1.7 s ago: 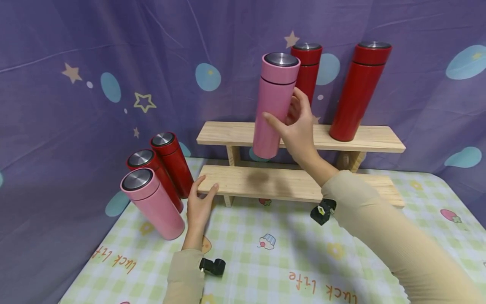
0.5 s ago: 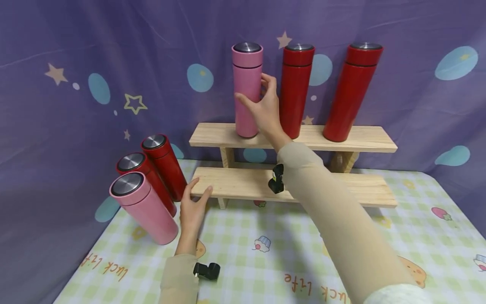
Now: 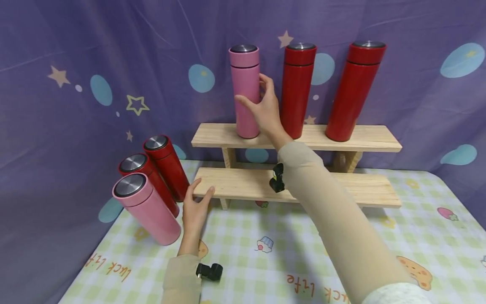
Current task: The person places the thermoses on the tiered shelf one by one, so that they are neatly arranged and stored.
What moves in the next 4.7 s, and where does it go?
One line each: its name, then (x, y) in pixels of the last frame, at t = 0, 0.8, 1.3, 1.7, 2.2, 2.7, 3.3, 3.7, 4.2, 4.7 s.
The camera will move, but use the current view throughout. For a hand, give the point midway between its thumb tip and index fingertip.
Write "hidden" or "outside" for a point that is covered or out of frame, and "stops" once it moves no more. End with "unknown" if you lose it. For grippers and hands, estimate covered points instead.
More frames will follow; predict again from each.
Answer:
right hand: (242, 84) (242, 84) (256, 95) (267, 108) (287, 131) (306, 156) (347, 179) (372, 179) (388, 180) (392, 184)

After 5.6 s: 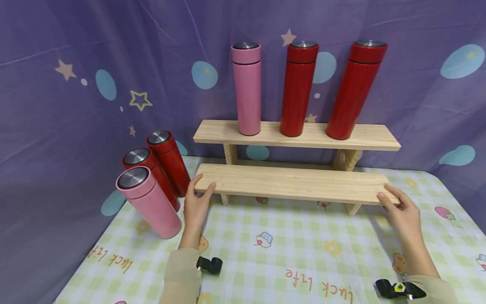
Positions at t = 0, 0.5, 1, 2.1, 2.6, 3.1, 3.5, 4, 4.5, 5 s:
left hand: (202, 177) (203, 178) (200, 186) (145, 231) (137, 221) (143, 212) (149, 208) (151, 207) (151, 208) (155, 205)

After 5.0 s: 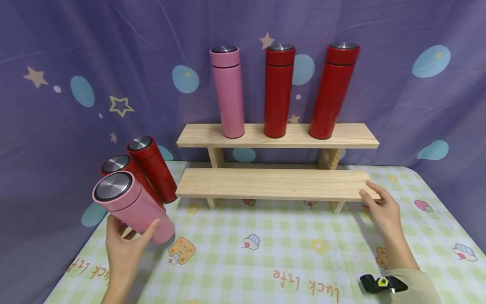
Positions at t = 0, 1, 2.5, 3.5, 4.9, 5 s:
pink thermos with steel cap: (134, 208) (184, 180) (273, 160) (316, 154) (338, 148) (338, 148)
left hand: (138, 212) (188, 188) (270, 167) (309, 159) (330, 152) (331, 152)

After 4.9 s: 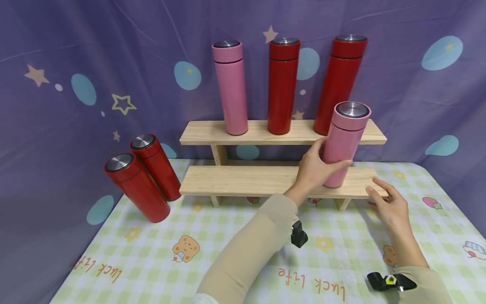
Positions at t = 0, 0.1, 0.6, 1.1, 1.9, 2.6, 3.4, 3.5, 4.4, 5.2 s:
left hand: (336, 149) (337, 149) (336, 149) (336, 150) (311, 165) (268, 180) (210, 201) (205, 202) (150, 215) (123, 206)

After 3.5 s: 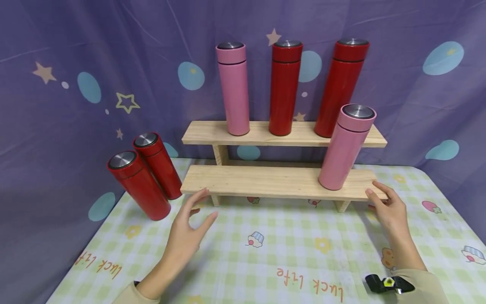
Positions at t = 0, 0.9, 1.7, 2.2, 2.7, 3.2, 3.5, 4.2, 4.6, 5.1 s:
red thermos with steel cap: (140, 186) (140, 186) (140, 186) (140, 186) (139, 186) (140, 186) (140, 186) (134, 182) (134, 178) (150, 175)
left hand: (206, 201) (151, 213) (125, 203) (126, 194) (138, 189) (140, 187) (140, 187) (138, 184) (139, 182) (154, 181)

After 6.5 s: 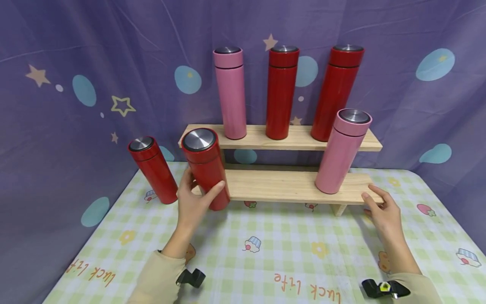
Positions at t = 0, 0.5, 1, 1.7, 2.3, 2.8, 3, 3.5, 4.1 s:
red thermos with steel cap: (208, 169) (223, 169) (233, 170) (257, 166) (274, 161) (283, 155) (285, 154) (284, 152) (287, 150)
left hand: (207, 173) (222, 174) (232, 173) (254, 170) (271, 164) (280, 159) (281, 157) (280, 152) (281, 151)

